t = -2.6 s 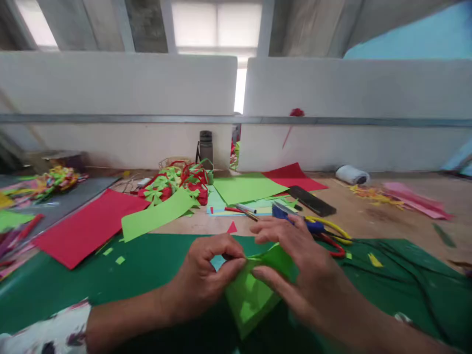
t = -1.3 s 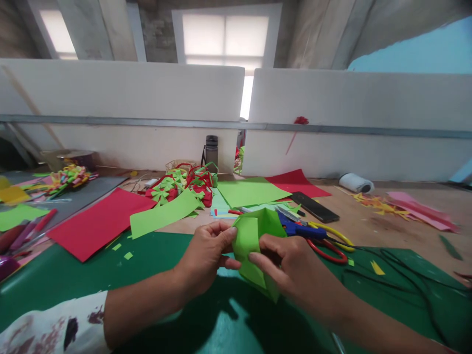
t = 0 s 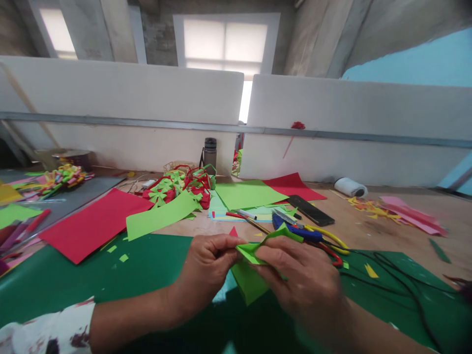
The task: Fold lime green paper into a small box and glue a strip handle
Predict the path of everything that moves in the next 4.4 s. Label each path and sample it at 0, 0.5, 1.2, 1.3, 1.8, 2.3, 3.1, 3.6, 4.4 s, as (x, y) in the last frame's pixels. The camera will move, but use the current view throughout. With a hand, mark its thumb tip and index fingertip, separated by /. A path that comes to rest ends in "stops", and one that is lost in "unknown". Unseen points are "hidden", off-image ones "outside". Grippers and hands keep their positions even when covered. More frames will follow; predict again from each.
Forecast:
folded lime green paper: (258, 261) (258, 270) (254, 270) (255, 269) (254, 256) (257, 254) (249, 263) (246, 261) (248, 257)
right hand: (258, 258)/(255, 259) (260, 258)/(252, 260) (258, 257)/(253, 263) (261, 263)/(254, 262) (269, 248)/(266, 255) (270, 260)/(261, 260) (264, 254)/(261, 239) (260, 259)/(249, 254) (257, 258)/(250, 258)

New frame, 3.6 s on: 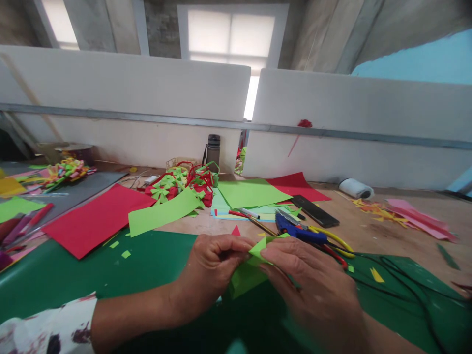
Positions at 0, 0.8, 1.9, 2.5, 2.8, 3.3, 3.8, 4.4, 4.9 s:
left hand: (249, 252)/(260, 256) (251, 255)/(262, 256) (249, 259)/(262, 260) (247, 260)/(260, 265) (250, 260)/(262, 266) (251, 258)/(260, 264) (250, 256)/(256, 260) (249, 249)/(254, 247) (247, 252)/(255, 247)
right hand: (266, 264)/(256, 259) (263, 262)/(257, 262) (267, 258)/(260, 267) (269, 256)/(260, 266) (269, 258)/(264, 272) (270, 255)/(276, 274) (261, 251)/(259, 265) (266, 251)/(273, 250) (265, 249)/(262, 244)

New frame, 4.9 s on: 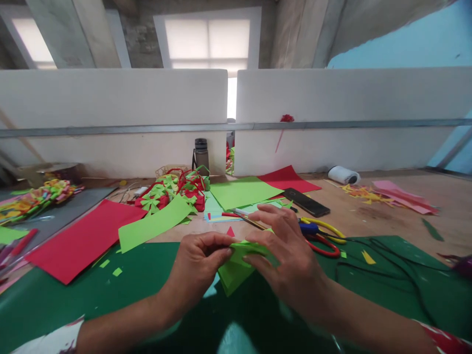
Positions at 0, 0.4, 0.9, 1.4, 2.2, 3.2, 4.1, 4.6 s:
folded lime green paper: (242, 264) (238, 260) (238, 262) (239, 262) (239, 252) (235, 255) (231, 242) (233, 235)
left hand: (234, 252)/(242, 246) (233, 254)/(241, 247) (239, 257)/(249, 253) (241, 258)/(252, 250) (235, 253)/(243, 255) (227, 239)/(235, 245) (229, 243)/(240, 246) (227, 245)/(238, 257)
right hand: (251, 247)/(247, 243) (253, 248)/(242, 255) (246, 250)/(238, 255) (241, 250)/(238, 255) (250, 250)/(251, 267) (246, 229)/(242, 244) (242, 232)/(237, 246) (242, 238)/(239, 252)

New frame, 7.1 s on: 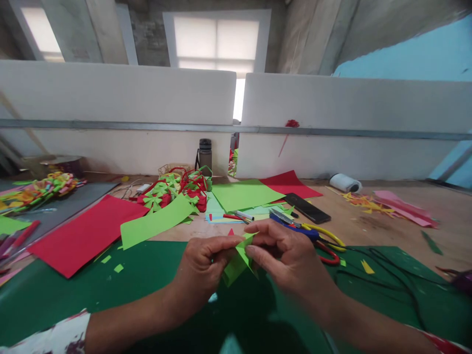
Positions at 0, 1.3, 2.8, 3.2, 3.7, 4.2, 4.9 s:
folded lime green paper: (241, 258) (243, 263) (243, 258) (242, 256) (249, 245) (246, 246) (243, 248)
left hand: (235, 249)/(250, 242) (242, 262)/(254, 256) (242, 261)/(255, 261) (242, 262)/(250, 260) (236, 251)/(247, 251) (238, 253)/(251, 252) (241, 256)/(254, 257)
right hand: (248, 248)/(243, 238) (253, 246)/(249, 256) (247, 247)/(241, 235) (248, 249)/(239, 236) (253, 259)/(239, 216) (247, 259)/(243, 214) (249, 259)/(240, 222)

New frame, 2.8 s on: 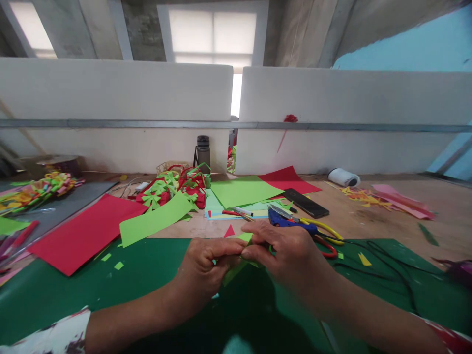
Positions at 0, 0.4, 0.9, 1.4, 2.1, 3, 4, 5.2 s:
folded lime green paper: (241, 253) (240, 250) (246, 240) (244, 241) (241, 243) (241, 242) (240, 242) (244, 252)
left hand: (240, 256)/(253, 255) (240, 256)/(248, 255) (234, 246)/(245, 246) (236, 248)/(249, 247) (239, 251)/(252, 251) (241, 257)/(250, 259) (242, 257)/(248, 256) (240, 253)/(249, 257)
right hand: (245, 242)/(238, 230) (246, 243)/(237, 232) (251, 253)/(237, 212) (244, 254)/(241, 209) (246, 253)/(238, 217) (251, 252)/(238, 249) (245, 247)/(252, 261) (253, 246)/(251, 262)

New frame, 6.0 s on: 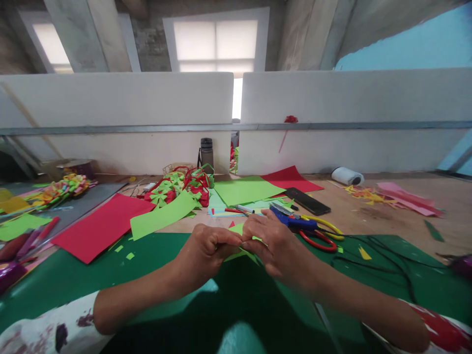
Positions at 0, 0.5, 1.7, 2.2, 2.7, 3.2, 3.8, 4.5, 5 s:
folded lime green paper: (240, 243) (241, 245) (242, 239) (242, 241) (244, 236) (240, 245) (236, 234) (235, 236) (232, 236)
left hand: (241, 245)/(249, 254) (240, 247)/(249, 250) (238, 239)/(243, 241) (237, 241)/(246, 243) (234, 231)/(241, 233) (233, 236)/(241, 239) (232, 233)/(239, 238) (235, 231)/(239, 233) (226, 226)/(228, 223)
right hand: (243, 237)/(249, 249) (246, 235)/(248, 250) (249, 241)/(247, 243) (251, 238)/(244, 245) (249, 239)/(248, 222) (249, 230)/(247, 241) (246, 228)/(243, 237) (248, 226)/(244, 234) (301, 214)/(296, 211)

